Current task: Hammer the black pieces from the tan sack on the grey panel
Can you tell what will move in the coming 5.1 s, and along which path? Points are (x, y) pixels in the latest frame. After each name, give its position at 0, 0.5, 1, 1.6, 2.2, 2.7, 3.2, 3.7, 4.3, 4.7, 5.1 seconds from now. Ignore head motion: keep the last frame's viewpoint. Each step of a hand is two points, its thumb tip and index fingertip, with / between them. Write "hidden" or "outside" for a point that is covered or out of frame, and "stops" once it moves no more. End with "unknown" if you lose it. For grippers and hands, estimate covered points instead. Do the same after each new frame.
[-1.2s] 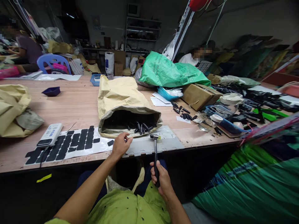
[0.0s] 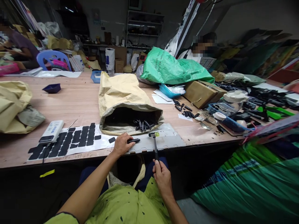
small hammer with black handle and yellow tip: (152, 156) (148, 157) (145, 158) (156, 155) (157, 154) (156, 155) (157, 154) (157, 154) (155, 154) (147, 155) (146, 155)
slim black piece: (134, 141) (133, 141) (133, 141) (133, 141) (134, 167) hidden hidden hidden hidden hidden hidden
slim black piece: hidden hidden hidden hidden hidden hidden (135, 121) (130, 138) (131, 140) stops
left hand: (133, 142)/(133, 140) (134, 142)/(133, 140) (133, 142)/(133, 140) (134, 143)/(133, 142) (133, 169)/(134, 165) (134, 168)/(136, 160) (136, 123)/(135, 121) (130, 140)/(131, 137) (131, 142)/(132, 139) stops

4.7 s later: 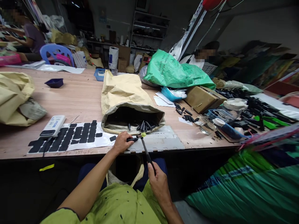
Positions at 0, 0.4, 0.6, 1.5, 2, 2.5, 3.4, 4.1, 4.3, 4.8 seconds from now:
small hammer with black handle and yellow tip: (148, 155) (146, 155) (143, 158) (156, 157) (156, 157) (156, 157) (154, 155) (150, 157) (144, 159) (157, 157)
slim black piece: (129, 126) (129, 126) (129, 126) (129, 126) (129, 126) (128, 126) (134, 141) stops
left hand: (132, 141)/(133, 139) (132, 142)/(133, 139) (132, 142)/(133, 139) (134, 141)/(133, 142) (131, 173)/(132, 166) (130, 126)/(127, 128) (134, 142)/(134, 141) stops
right hand: (148, 164)/(146, 165) (146, 165)/(144, 164) (144, 165)/(142, 166) (155, 158)/(151, 162) (155, 158)/(151, 163) (155, 158)/(151, 163) (152, 162)/(150, 168) (149, 165)/(146, 165) (145, 167)/(143, 167) (157, 158)/(151, 161)

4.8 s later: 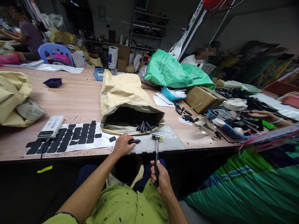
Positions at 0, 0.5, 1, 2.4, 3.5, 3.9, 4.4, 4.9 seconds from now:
small hammer with black handle and yellow tip: (157, 158) (156, 156) (156, 156) (156, 157) (147, 156) (146, 156) (148, 154) (141, 157)
slim black piece: (134, 141) (134, 164) hidden hidden hidden hidden hidden hidden
slim black piece: hidden hidden hidden (138, 127) (134, 140) stops
left hand: (134, 143)/(134, 140) (133, 164)/(131, 163) (124, 175)/(126, 173) (138, 130)/(137, 128) (132, 141)/(133, 139) stops
right hand: (157, 159)/(151, 162) (156, 161)/(150, 164) (155, 160)/(149, 163) (155, 160)/(149, 164) (146, 165)/(145, 168) (145, 165)/(143, 171) (149, 163)/(145, 167) (143, 165)/(141, 173)

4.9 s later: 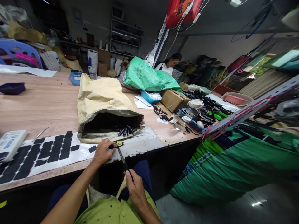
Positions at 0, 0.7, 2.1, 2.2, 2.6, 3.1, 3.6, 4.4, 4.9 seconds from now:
small hammer with black handle and yellow tip: (124, 163) (125, 164) (134, 160) (135, 159) (134, 160) (134, 160) (132, 162) (127, 163) (137, 161)
slim black piece: hidden hidden hidden hidden (120, 132) (118, 146) stops
left hand: (113, 148)/(115, 147) (114, 149)/(116, 146) (118, 159)/(117, 156) (119, 145)/(118, 142) (118, 134)/(118, 134) (116, 148)/(117, 146) stops
right hand: (126, 172)/(125, 180) (127, 172)/(125, 176) (135, 165)/(130, 170) (135, 165)/(130, 170) (135, 165)/(130, 170) (135, 165)/(130, 170) (133, 171)/(130, 171) (129, 171)/(127, 170) (137, 166)/(132, 168)

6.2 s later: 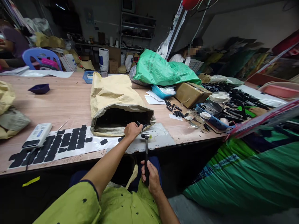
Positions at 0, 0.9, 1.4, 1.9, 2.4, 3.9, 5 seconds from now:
slim black piece: (139, 124) (128, 142) (128, 142) (127, 142) (129, 142) hidden hidden
slim black piece: hidden hidden hidden hidden hidden (135, 127) (130, 142)
left hand: (141, 125)/(138, 129) (128, 144)/(128, 142) (128, 143)/(129, 141) (128, 143)/(129, 141) (129, 144)/(130, 142) (135, 128)/(133, 129) (128, 144)/(129, 141)
right hand: (148, 161)/(142, 163) (147, 161)/(142, 163) (145, 166)/(143, 163) (142, 167)/(141, 163) (147, 163)/(142, 163) (149, 161)/(143, 162) (144, 167)/(143, 166)

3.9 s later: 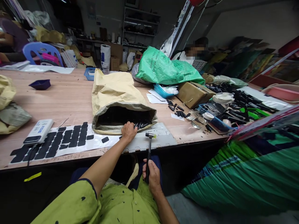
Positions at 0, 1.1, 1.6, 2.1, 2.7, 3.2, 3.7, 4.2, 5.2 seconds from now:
slim black piece: (136, 126) (131, 140) (131, 140) (131, 140) (133, 141) (133, 143) (126, 156) hidden hidden
left hand: (136, 127)/(134, 127) (130, 142)/(131, 140) (130, 143)/(131, 140) (130, 142)/(130, 140) (129, 137)/(127, 143) (129, 138)/(127, 146) (130, 155)/(129, 153) (127, 125)/(129, 124) (129, 141)/(130, 139)
right hand: (149, 160)/(144, 161) (145, 166)/(143, 164) (144, 167)/(142, 162) unknown

